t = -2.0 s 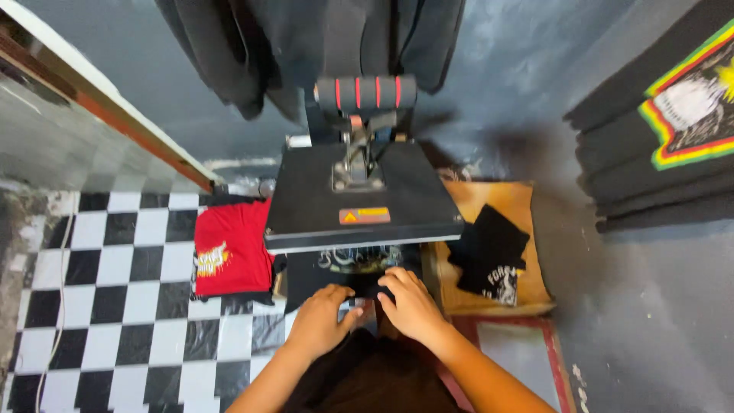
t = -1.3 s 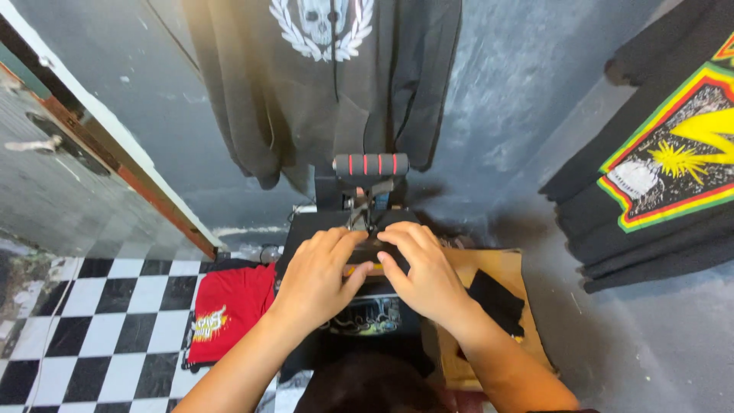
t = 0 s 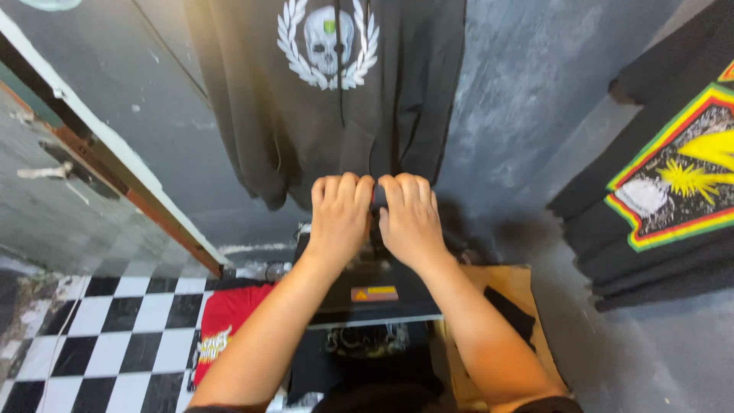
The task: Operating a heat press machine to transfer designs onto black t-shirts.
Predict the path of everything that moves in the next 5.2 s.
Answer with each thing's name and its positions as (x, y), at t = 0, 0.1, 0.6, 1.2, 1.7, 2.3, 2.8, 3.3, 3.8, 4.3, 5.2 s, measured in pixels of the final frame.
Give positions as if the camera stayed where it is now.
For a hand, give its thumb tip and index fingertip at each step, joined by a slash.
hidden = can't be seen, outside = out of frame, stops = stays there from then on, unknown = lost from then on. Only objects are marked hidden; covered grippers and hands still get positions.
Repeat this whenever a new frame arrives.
heat press lever handle with upper plate: (374, 193) (375, 192) (374, 331) (366, 370) stops
left hand: (360, 195)/(371, 177) (361, 199)/(370, 176) (360, 344)/(367, 322) (355, 370)/(353, 374) (353, 373)/(350, 377) (353, 374)/(350, 375) (350, 370)/(351, 374) (349, 368)/(351, 371) (353, 375)/(358, 368) stops
right hand: (383, 215)/(380, 182) (382, 216)/(380, 180) (402, 343)/(382, 323) (374, 375)/(373, 369) (375, 375)/(370, 367) (374, 380)/(370, 369) stops

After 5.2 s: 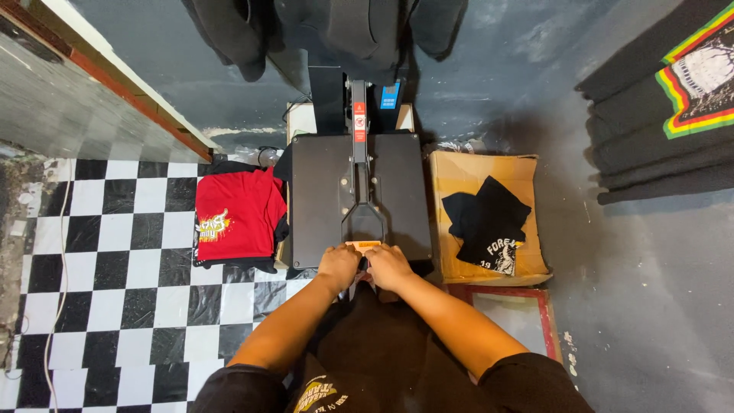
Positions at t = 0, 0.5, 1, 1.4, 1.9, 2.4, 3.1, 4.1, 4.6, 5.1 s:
heat press lever handle with upper plate: (362, 263) (366, 258) (364, 159) (356, 49) (366, 42) (366, 42) hidden hidden hidden hidden
black Metallica t-shirt: hidden hidden (343, 188) (343, 188) (343, 188) (343, 188) (346, 265) (350, 254) stops
left hand: (352, 266)/(355, 260) (349, 260)/(352, 257) (360, 174)/(357, 150) (351, 61)/(342, 43) (344, 87)/(305, 23) (337, 210)/(335, 193) (331, 270)/(322, 247) (290, 275)/(278, 267) (287, 270)/(274, 263) (289, 267)/(279, 263)
right hand: (369, 271)/(367, 257) (374, 269)/(372, 254) (384, 175)/(376, 147) (377, 59)/(380, 32) (378, 83)/(410, 29) (387, 190)/(386, 182) (392, 269)/(404, 249) (414, 269)/(425, 265) stops

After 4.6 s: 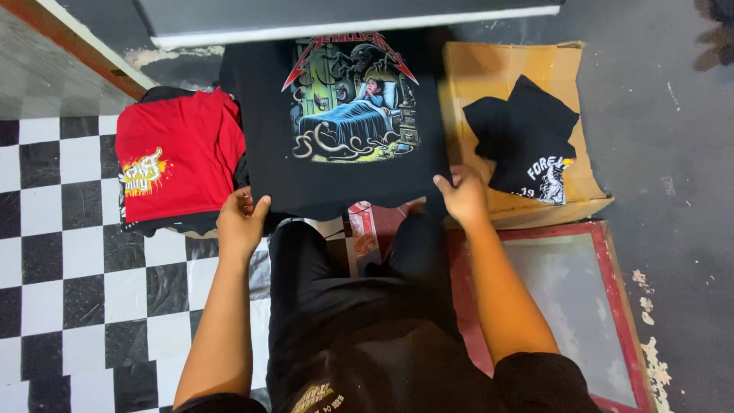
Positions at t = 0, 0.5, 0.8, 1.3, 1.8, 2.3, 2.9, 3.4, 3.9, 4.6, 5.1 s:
black Metallica t-shirt: (350, 109) (348, 124) (348, 138) (354, 161) (359, 156) (360, 159) (369, 167) (365, 177) (364, 178) (358, 164) (359, 156)
left hand: (268, 200)/(250, 194) (271, 198)/(257, 196) (269, 225)/(257, 224) (277, 239)/(245, 219) (357, 203)/(340, 167) (357, 203)/(340, 167) (353, 204)/(335, 168) (319, 229)/(302, 198) (366, 208)/(357, 173) (295, 249)/(282, 221) (290, 263)/(265, 231)
right hand: (438, 177)/(451, 172) (441, 176)/(456, 173) (444, 204)/(456, 201) (451, 219)/(467, 207) (392, 203)/(402, 174) (371, 195)/(380, 162) (372, 206)/(376, 175) (403, 222)/(413, 199) (381, 223)/(385, 206) (406, 220)/(415, 191) (447, 246)/(457, 218)

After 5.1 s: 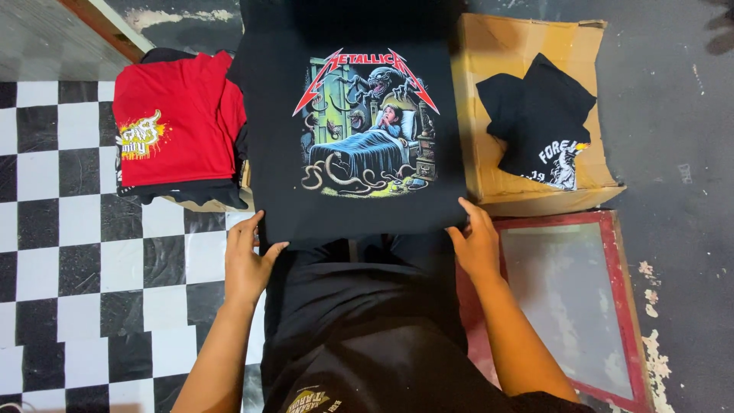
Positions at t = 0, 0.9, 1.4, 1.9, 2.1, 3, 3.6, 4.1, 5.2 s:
black Metallica t-shirt: (360, 126) (354, 78) (352, 77) (351, 74) (351, 78) (354, 82) (354, 81) (366, 114) outside
left hand: (287, 243)/(261, 210) (280, 191)/(251, 161) (277, 188)/(249, 158) (278, 187)/(249, 157) (279, 188)/(249, 158) (323, 191)/(309, 156) (352, 166)/(344, 140) (359, 164)/(350, 136) unknown
right hand: (449, 230)/(460, 200) (447, 171)/(455, 142) (443, 169)/(453, 141) (444, 165)/(454, 138) (444, 164)/(454, 136) (395, 194)/(404, 145) (373, 167)/(381, 142) (386, 165)/(389, 139) unknown

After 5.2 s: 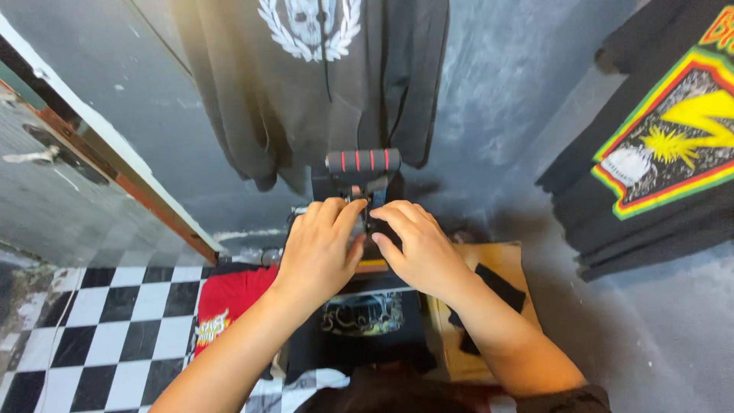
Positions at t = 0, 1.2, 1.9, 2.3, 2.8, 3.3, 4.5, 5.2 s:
heat press lever handle with upper plate: (362, 161) (366, 149) (369, 306) (365, 341) stops
left hand: (358, 241)/(360, 202) (357, 143)/(358, 141) (360, 312)/(362, 294) (354, 347)/(354, 339) (351, 337)/(355, 336) (352, 339)/(354, 337) (355, 348)/(353, 340) (357, 352)/(357, 340)
right hand: (379, 238)/(371, 214) (382, 159)/(370, 139) (390, 314)/(373, 297) (378, 348)/(373, 340) (372, 342)/(367, 340) (372, 347)/(367, 341) (372, 347)/(366, 339) (369, 352)/(367, 338)

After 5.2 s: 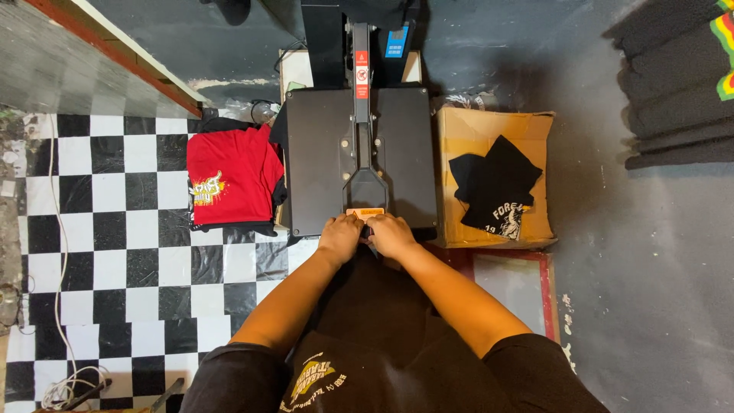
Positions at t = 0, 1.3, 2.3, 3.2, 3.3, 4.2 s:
heat press lever handle with upper plate: (365, 232) (365, 230) (373, 92) (367, 15) (365, 16) (365, 23)
left hand: (359, 237)/(359, 226) (355, 230)/(358, 229) (363, 89)/(344, 64) outside outside (349, 228)/(351, 216)
right hand: (371, 238)/(369, 225) (368, 238)/(371, 232) (391, 86)/(387, 63) outside outside (385, 209)/(380, 204)

